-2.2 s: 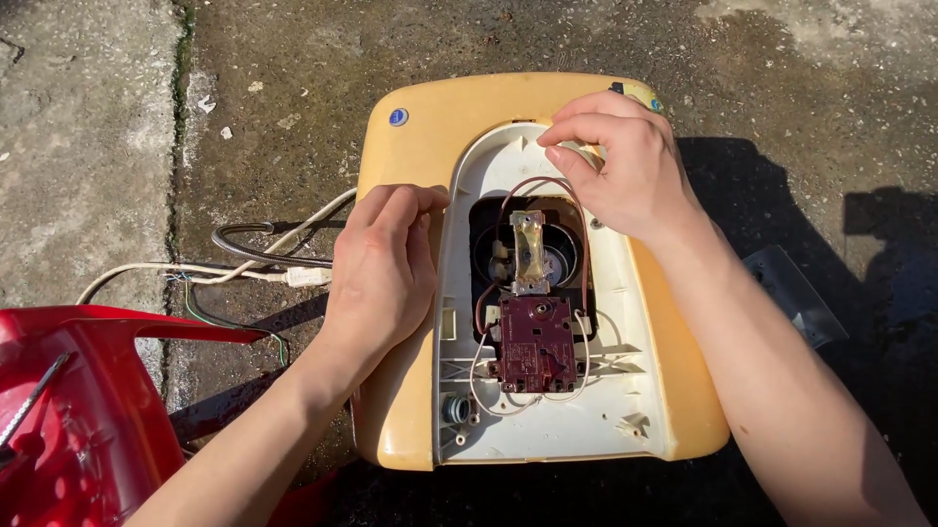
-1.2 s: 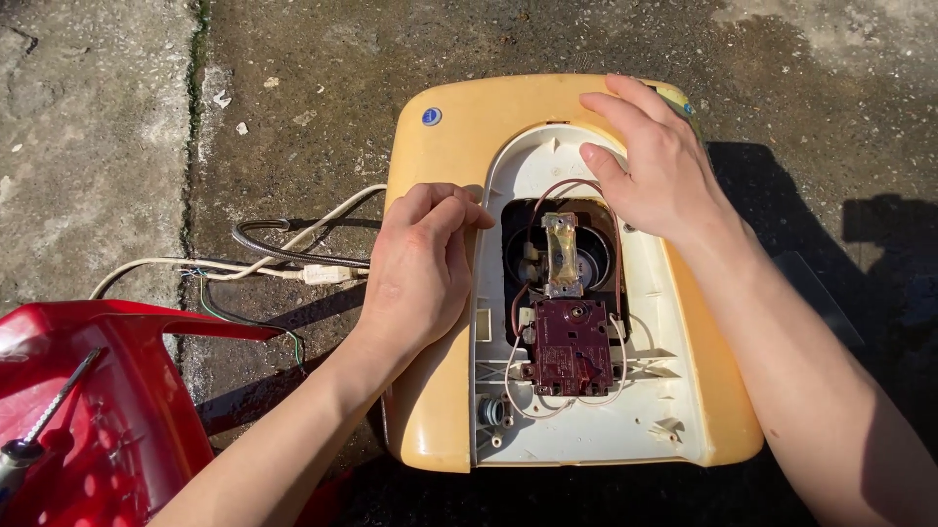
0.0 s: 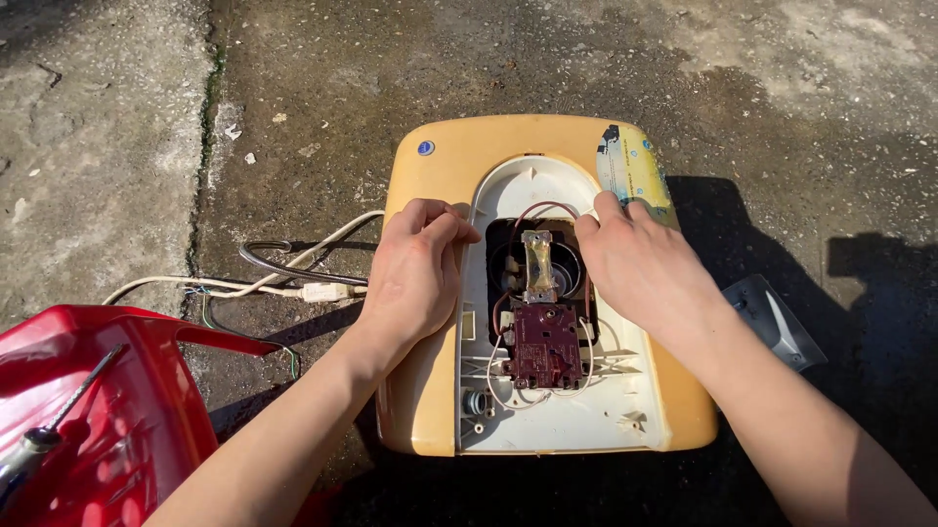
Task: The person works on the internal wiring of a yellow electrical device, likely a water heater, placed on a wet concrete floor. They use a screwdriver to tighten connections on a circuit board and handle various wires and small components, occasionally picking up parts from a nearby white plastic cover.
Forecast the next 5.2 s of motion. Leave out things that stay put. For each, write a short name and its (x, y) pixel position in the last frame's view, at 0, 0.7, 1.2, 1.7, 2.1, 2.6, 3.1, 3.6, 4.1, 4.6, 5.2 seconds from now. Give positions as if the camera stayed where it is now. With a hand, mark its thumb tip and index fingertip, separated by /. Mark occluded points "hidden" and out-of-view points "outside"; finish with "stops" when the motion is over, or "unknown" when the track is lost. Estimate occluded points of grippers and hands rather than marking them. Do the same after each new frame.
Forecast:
left hand: (447, 235)/(474, 242) (474, 265)/(499, 276) (487, 246)/(492, 249) (501, 237)/(493, 237) (498, 254)/(493, 246) (485, 257)/(489, 250) (480, 265)/(486, 253) (480, 262)/(489, 257) (476, 257)/(488, 248) (470, 265)/(490, 257) (487, 274)/(493, 268)
right hand: (610, 243)/(610, 243) (556, 288)/(580, 300) (567, 275)/(578, 287) (566, 280)/(576, 288) (567, 279)/(577, 290) (571, 276)/(578, 290) (564, 282)/(577, 295) (558, 296)/(579, 308) (601, 259)/(597, 270) (603, 239)/(616, 238) (584, 252)/(565, 256)

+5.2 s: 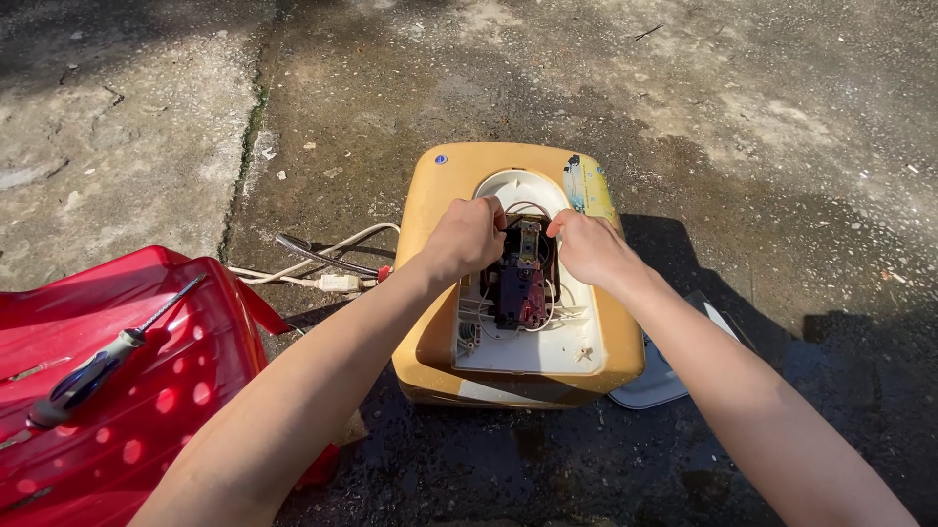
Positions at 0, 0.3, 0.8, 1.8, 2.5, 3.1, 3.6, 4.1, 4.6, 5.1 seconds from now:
left hand: (491, 236)/(495, 235) (474, 248)/(479, 252) (484, 241)/(483, 251) (486, 239)/(486, 248) (486, 239)/(482, 194) (479, 231)/(480, 197) (481, 248)/(479, 256) (481, 252)/(475, 261) (479, 244)/(475, 252) (483, 239)/(471, 242)
right hand: (563, 230)/(548, 236) (525, 246)/(526, 242) (523, 223)/(524, 232) (529, 240)/(521, 245) (531, 245)/(529, 251) (531, 245)/(527, 251) (536, 239)/(532, 243) (538, 239)/(534, 243) (524, 251)/(531, 250) (527, 251)/(528, 252)

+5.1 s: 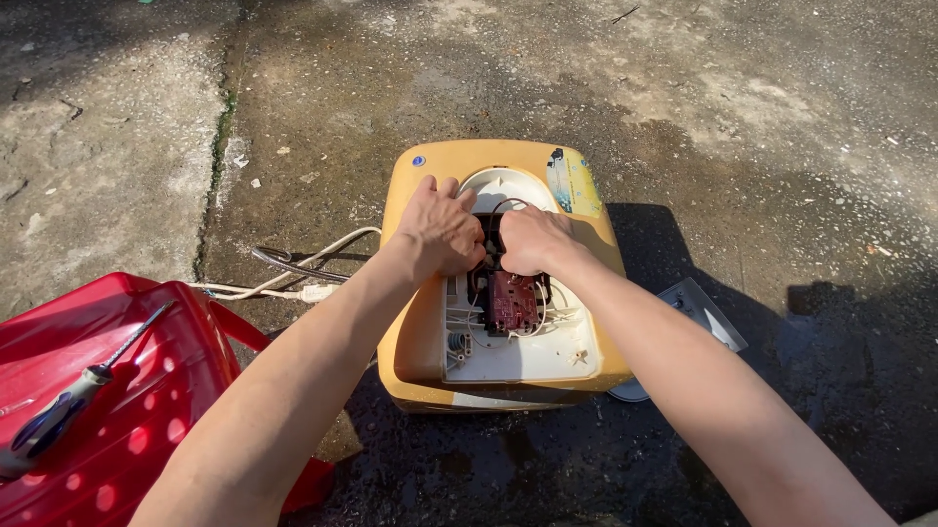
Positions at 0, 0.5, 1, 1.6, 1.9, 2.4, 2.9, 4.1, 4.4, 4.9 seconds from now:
left hand: (470, 243)/(457, 247) (476, 236)/(470, 240) (475, 235)/(477, 236) (475, 246)/(482, 231) (475, 249)/(478, 228) (475, 228)/(466, 202) (478, 222)/(470, 211) (486, 237)/(477, 212) (488, 236)/(476, 214) (479, 233)/(473, 218)
right hand: (516, 254)/(517, 255) (517, 250)/(521, 253) (520, 247)/(525, 252) (516, 245)/(522, 250) (518, 246)/(523, 253) (526, 246)/(524, 252) (525, 249)/(525, 256) (521, 210)/(524, 217) (527, 248)/(533, 253) (529, 253)/(525, 262)

